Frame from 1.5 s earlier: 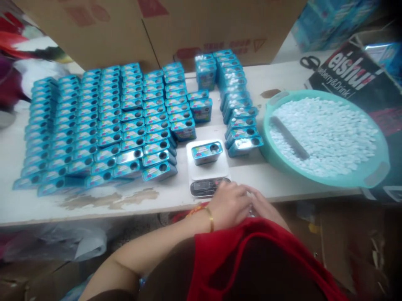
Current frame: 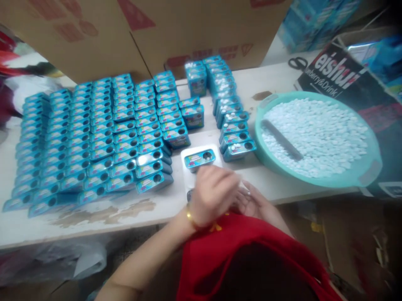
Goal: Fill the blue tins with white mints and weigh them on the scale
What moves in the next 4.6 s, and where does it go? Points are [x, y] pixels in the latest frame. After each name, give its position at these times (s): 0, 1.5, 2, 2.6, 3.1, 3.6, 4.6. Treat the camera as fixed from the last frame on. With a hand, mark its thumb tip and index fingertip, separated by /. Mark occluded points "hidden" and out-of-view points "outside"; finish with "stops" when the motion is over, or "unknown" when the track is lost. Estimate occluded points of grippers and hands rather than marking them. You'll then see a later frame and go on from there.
blue mint tin: [200, 160] [198, 122] [195, 121] stops
blue mint tin: [197, 81] [197, 81] [194, 74] [200, 82] [205, 155] [202, 157] [201, 156]
left hand: [236, 184]/[240, 179] [200, 128]/[200, 120] [198, 79]/[200, 73] [205, 87]/[199, 82] [210, 159]/[210, 142] [167, 167]/[164, 159] [190, 164]/[192, 162]
right hand: [249, 187]/[245, 182] [261, 183]/[258, 182] unknown

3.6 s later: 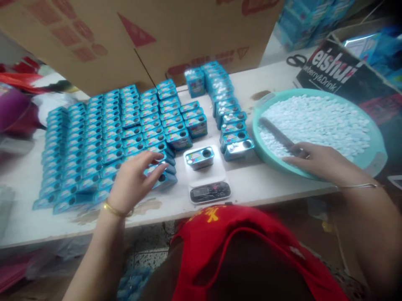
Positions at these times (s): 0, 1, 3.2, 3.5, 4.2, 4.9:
blue mint tin: [200, 157] [199, 155] [188, 98] stops
blue mint tin: [196, 82] [196, 82] [196, 79] [195, 69] [209, 160] [202, 162]
left hand: [168, 167]/[166, 160] [189, 164]/[191, 162] [199, 81]/[198, 76] [197, 67]/[194, 67] [209, 164]/[205, 168] [179, 166]/[180, 172]
right hand: [286, 157]/[292, 154] [297, 157]/[297, 153] [294, 148]/[291, 146] [296, 145]/[293, 143] [281, 156]/[275, 147] [317, 135]/[317, 133]

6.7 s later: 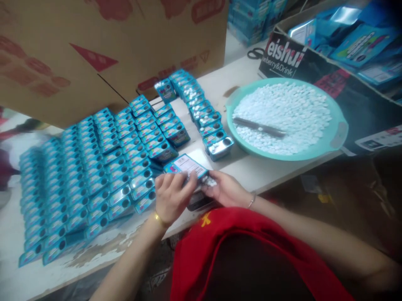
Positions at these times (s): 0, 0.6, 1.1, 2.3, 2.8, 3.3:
blue mint tin: [190, 168] [185, 169] [183, 171] [151, 92] [160, 105] [160, 105]
blue mint tin: [166, 89] [166, 89] [166, 89] [166, 89] [160, 86] [136, 73]
handful of white mints: [210, 181] [222, 186] [233, 191] [234, 186] stops
left hand: [192, 183]/[197, 176] [190, 176]/[183, 164] [154, 173]/[154, 165] [153, 96]/[150, 87] [161, 90]/[154, 78] [137, 78]/[131, 72]
right hand: [207, 173]/[202, 174] [216, 179]/[212, 178] [228, 184]/[223, 181] [228, 176]/[227, 179] unknown

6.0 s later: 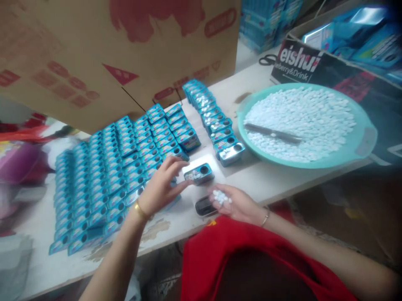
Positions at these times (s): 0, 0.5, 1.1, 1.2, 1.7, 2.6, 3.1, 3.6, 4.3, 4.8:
handful of white mints: [221, 197] [197, 196] [230, 197] [244, 194] [249, 204] [235, 206] [231, 206] [243, 208] [236, 208] [241, 205]
left hand: [194, 181]/[195, 167] [193, 184]/[195, 182] [170, 186]/[172, 183] [170, 189]/[172, 185] [200, 197]/[200, 193] [192, 184]/[196, 182] [202, 191]/[204, 186] [250, 243]/[252, 243] [201, 187]/[202, 187] [182, 174]/[184, 172]
right hand: [215, 185]/[211, 190] [196, 187]/[192, 188] [223, 188]/[220, 191] [236, 186]/[232, 187] [240, 194]/[237, 195] [226, 194]/[221, 198] [224, 193]/[219, 197] [234, 196]/[231, 200] [228, 194]/[223, 198] [234, 194]/[230, 198]

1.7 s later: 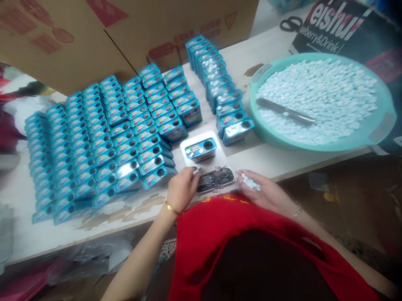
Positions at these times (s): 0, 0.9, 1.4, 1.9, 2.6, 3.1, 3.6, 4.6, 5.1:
blue mint tin: [200, 150] [200, 150] [200, 150] [200, 150] [200, 150] [200, 150] [200, 150] [200, 147] [159, 29]
handful of white mints: [251, 182] [236, 184] [232, 183] [243, 186] [236, 186] [242, 183] [238, 183] [254, 180] [252, 177]
left hand: [198, 174]/[198, 170] [194, 158]/[198, 157] [207, 164]/[210, 160] [251, 219]/[252, 218] [206, 161]/[205, 161] [184, 145]/[185, 143] [217, 159]/[215, 159] [204, 157]/[200, 137] [155, 37]/[149, 15]
right hand: [243, 173]/[239, 173] [228, 172]/[221, 176] [226, 171]/[220, 175] [235, 175]/[231, 178] [229, 172]/[223, 176] [235, 172]/[230, 177] [232, 170]/[225, 174] [247, 171]/[242, 172] [245, 164]/[238, 174]

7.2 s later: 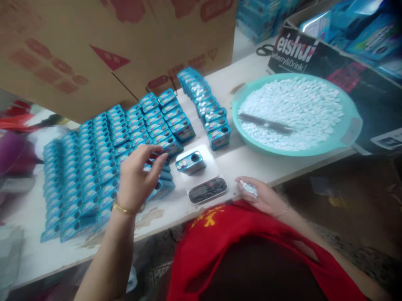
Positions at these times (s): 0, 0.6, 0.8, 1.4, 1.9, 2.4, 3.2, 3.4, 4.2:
handful of white mints: [249, 189] [241, 187] [232, 187] [221, 179] [218, 183] [217, 183] [223, 180] [225, 178] [229, 177]
left hand: [166, 156]/[165, 153] [173, 172]/[166, 160] [190, 177]/[178, 159] [192, 173]/[185, 159] [183, 178]/[170, 163] [197, 173]/[198, 155] [191, 163]/[193, 156] [184, 172]/[185, 162] [195, 168]/[194, 155]
right hand: [240, 180]/[238, 182] [231, 177]/[229, 181] [223, 176]/[219, 180] [213, 170]/[208, 172] [211, 175]/[206, 175] [211, 174]/[205, 175] [220, 172]/[215, 169] [223, 170]/[217, 168] [226, 169]/[220, 166]

